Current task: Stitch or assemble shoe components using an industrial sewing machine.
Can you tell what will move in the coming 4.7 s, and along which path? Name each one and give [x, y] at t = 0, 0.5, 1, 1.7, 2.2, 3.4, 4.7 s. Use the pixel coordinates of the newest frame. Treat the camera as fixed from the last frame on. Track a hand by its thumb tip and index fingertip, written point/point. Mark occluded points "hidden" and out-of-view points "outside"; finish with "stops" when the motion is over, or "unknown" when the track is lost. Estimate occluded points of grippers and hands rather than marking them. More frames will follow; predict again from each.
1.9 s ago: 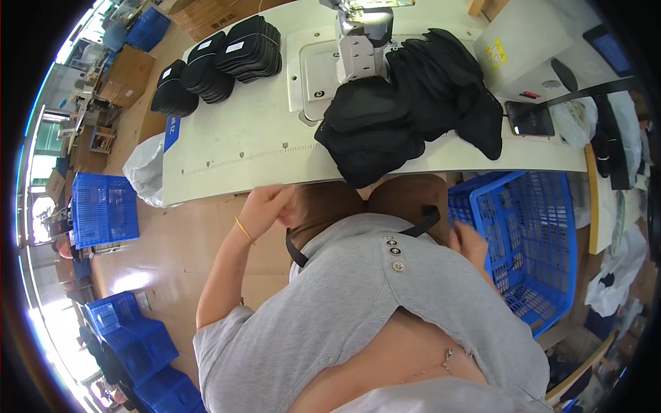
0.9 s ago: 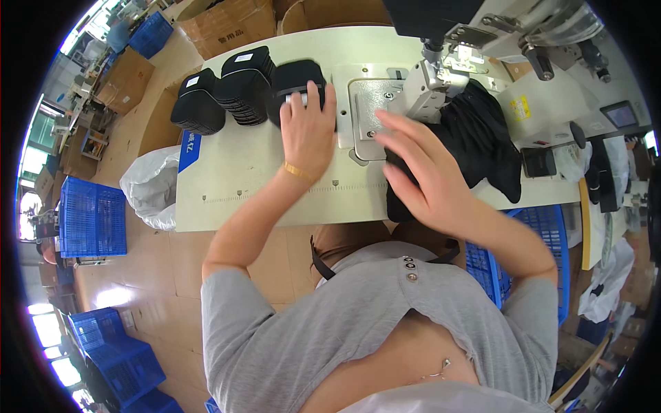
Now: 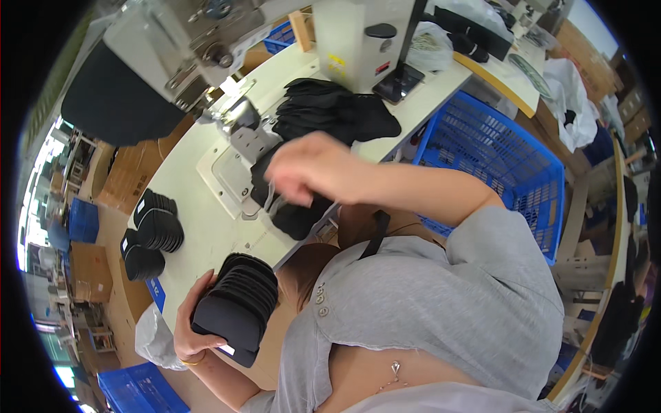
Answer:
stack of black fabric pads: [236, 308] [210, 261] [235, 248] [249, 225] [244, 211] [232, 191] [232, 191]
pile of black shoe uppers: [294, 201] [294, 201] [294, 201] [293, 190] [286, 182] [289, 195] [289, 195]
black fabric pad: hidden hidden hidden hidden [237, 204] [211, 188] [213, 152]
black mesh shoe upper: hidden hidden hidden hidden [276, 167] [252, 157] [245, 169]
left hand: [225, 338]/[211, 275] [202, 284]/[218, 247] [194, 286]/[223, 255] [229, 225]/[226, 218] [249, 204]/[204, 193] [206, 178]/[196, 174] [198, 131]/[197, 129]
right hand: [269, 172]/[274, 187] [395, 48]/[412, 49] [208, 235]/[206, 228] [327, 206]/[284, 188] [285, 169]/[286, 148] [263, 168]/[255, 161] [237, 133]/[238, 148]

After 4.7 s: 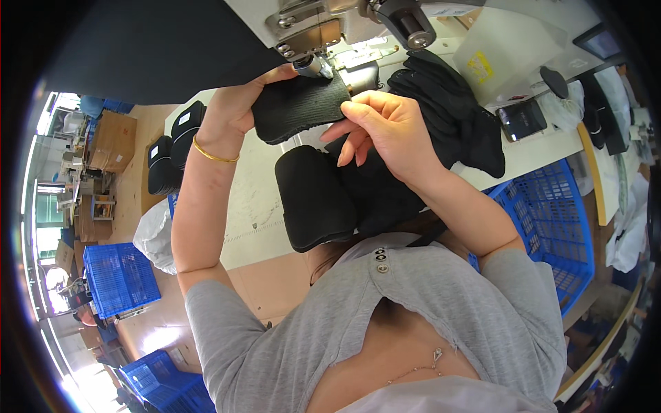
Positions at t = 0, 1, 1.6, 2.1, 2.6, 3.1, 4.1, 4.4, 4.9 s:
black fabric pad: [302, 105] [310, 86] [306, 88] [300, 82] [279, 79] [325, 81] [322, 93] [322, 97] [317, 94]
black mesh shoe upper: [336, 145] hidden hidden hidden hidden hidden [344, 138] [348, 146] [350, 141]
left hand: [287, 66]/[288, 63] [309, 124]/[326, 101] [308, 125]/[322, 105] [301, 113]/[320, 91] [315, 114]/[323, 82] [311, 106]/[316, 97] [327, 123]/[335, 104] [327, 141]/[340, 112] [331, 133]/[341, 106]
right hand: [345, 102]/[338, 120] [344, 117]/[336, 120] [322, 127]/[308, 134] [316, 118]/[297, 109] [317, 115]/[300, 101] [313, 119]/[311, 130] [335, 115]/[328, 129] [348, 129]/[329, 129] [349, 125]/[328, 116]

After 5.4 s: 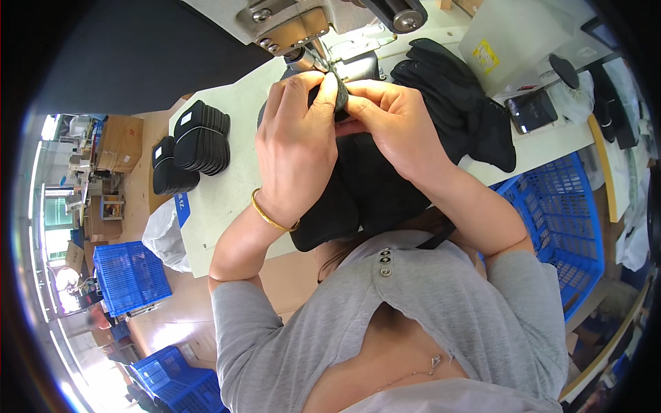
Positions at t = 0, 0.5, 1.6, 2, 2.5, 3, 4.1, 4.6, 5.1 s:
black fabric pad: [315, 91] [324, 81] [283, 69] [273, 72] [279, 69] [296, 80] [287, 86] [294, 83] [274, 72]
left hand: [316, 110]/[334, 81] [316, 109]/[320, 94] [300, 107]/[312, 78] [309, 100]/[324, 78] [318, 101]/[315, 94] [292, 115]/[309, 80] [331, 129]/[335, 103] [322, 113]/[333, 89] [236, 69]/[235, 57]
right hand: [342, 96]/[323, 97] [343, 105]/[324, 110] [313, 112]/[293, 86] [327, 114]/[306, 92] [326, 110]/[307, 90] [314, 115]/[302, 102] [339, 110]/[320, 108] [339, 100]/[325, 102] [366, 151]/[395, 136]

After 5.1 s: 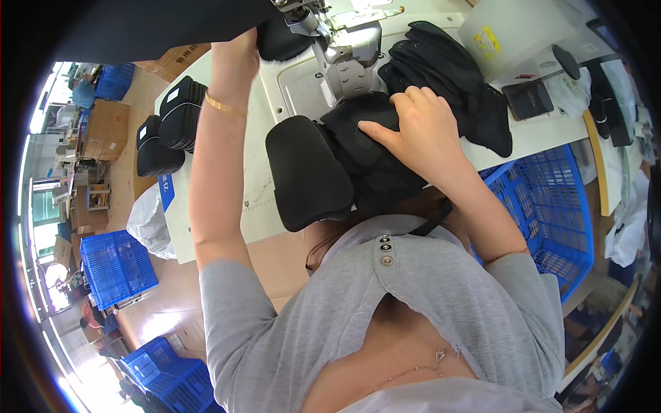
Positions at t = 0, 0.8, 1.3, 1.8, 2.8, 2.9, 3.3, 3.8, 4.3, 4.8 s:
black fabric pad: [284, 39] [303, 25] [303, 25] [303, 25] hidden hidden hidden hidden hidden hidden
black fabric pad: [305, 165] [292, 148] [292, 108] [301, 108] [310, 72] [311, 68] [316, 62] [319, 62] [329, 45] [321, 39]
black mesh shoe upper: [367, 129] [407, 82] [313, 71] [310, 62] hidden hidden hidden hidden hidden hidden
left hand: [244, 34]/[245, 22] [286, 120]/[258, 102] [276, 103]/[266, 81] [289, 101]/[279, 78] [298, 51]/[290, 37] [303, 38]/[296, 27] [305, 31]/[302, 23] [300, 33]/[281, 25] [322, 73]/[343, 55] [316, 73]/[338, 54]
right hand: [370, 123]/[401, 112] [446, 99]/[453, 86] [369, 118]/[369, 113] [370, 123]/[370, 119] [359, 90]/[350, 95] [360, 74]/[348, 83] [360, 67]/[350, 79] [353, 67]/[345, 79] [350, 96]/[330, 68] [336, 101]/[318, 63]

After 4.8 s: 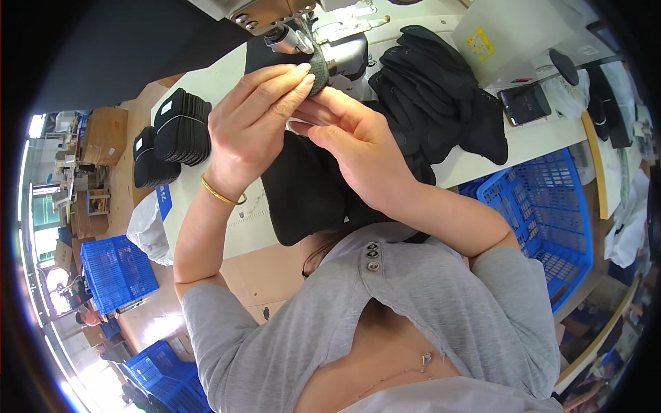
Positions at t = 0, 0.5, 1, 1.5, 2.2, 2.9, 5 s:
black fabric pad: [287, 62] [282, 56] [278, 48] [291, 46] [305, 77] [299, 79] [257, 52]
black mesh shoe upper: hidden hidden hidden hidden [319, 120] [336, 130] hidden
left hand: [287, 97]/[308, 76] [282, 87]/[304, 62] [294, 80]/[302, 63] [292, 82]/[299, 70] [297, 96]/[304, 79] [315, 124]/[327, 89] [283, 91]/[300, 63]
right hand: [310, 128]/[287, 87] [301, 114]/[286, 72] [306, 112]/[286, 72] [294, 106]/[302, 121] [315, 100]/[333, 121] [341, 113]/[320, 115] [296, 99]/[275, 75]

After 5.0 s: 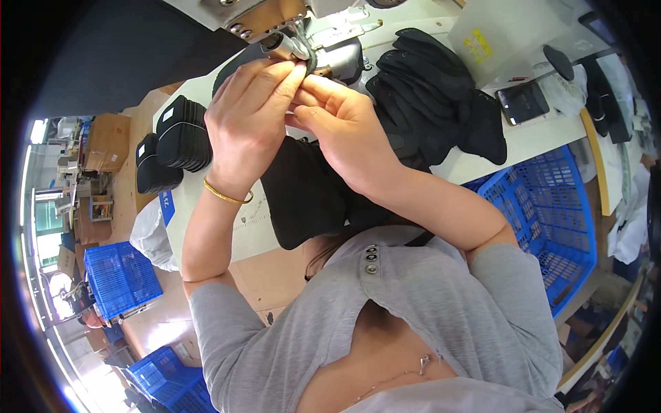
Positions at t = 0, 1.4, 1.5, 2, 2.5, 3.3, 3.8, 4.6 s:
black fabric pad: [253, 59] [265, 55] [265, 55] [282, 84] [279, 89] [300, 99] [260, 52] [266, 52]
black mesh shoe upper: hidden hidden hidden [298, 135] [330, 143] [336, 112] hidden hidden
black fabric pad: hidden hidden hidden hidden hidden hidden [289, 194] [266, 169]
black mesh shoe upper: hidden hidden hidden hidden hidden hidden [350, 149] [314, 111]
left hand: [280, 97]/[295, 68] [301, 92]/[297, 86] [298, 90]/[298, 87] [262, 131]/[278, 95] [304, 135]/[313, 104] [315, 131]/[279, 82] [257, 50]/[246, 35] [249, 162]/[243, 133]
right hand: [292, 104]/[271, 81] [308, 100]/[285, 88] [312, 101]/[288, 87] [302, 111]/[288, 101] [318, 113]/[301, 108] [336, 92]/[322, 95] [348, 147]/[380, 130] [368, 128]/[353, 121]

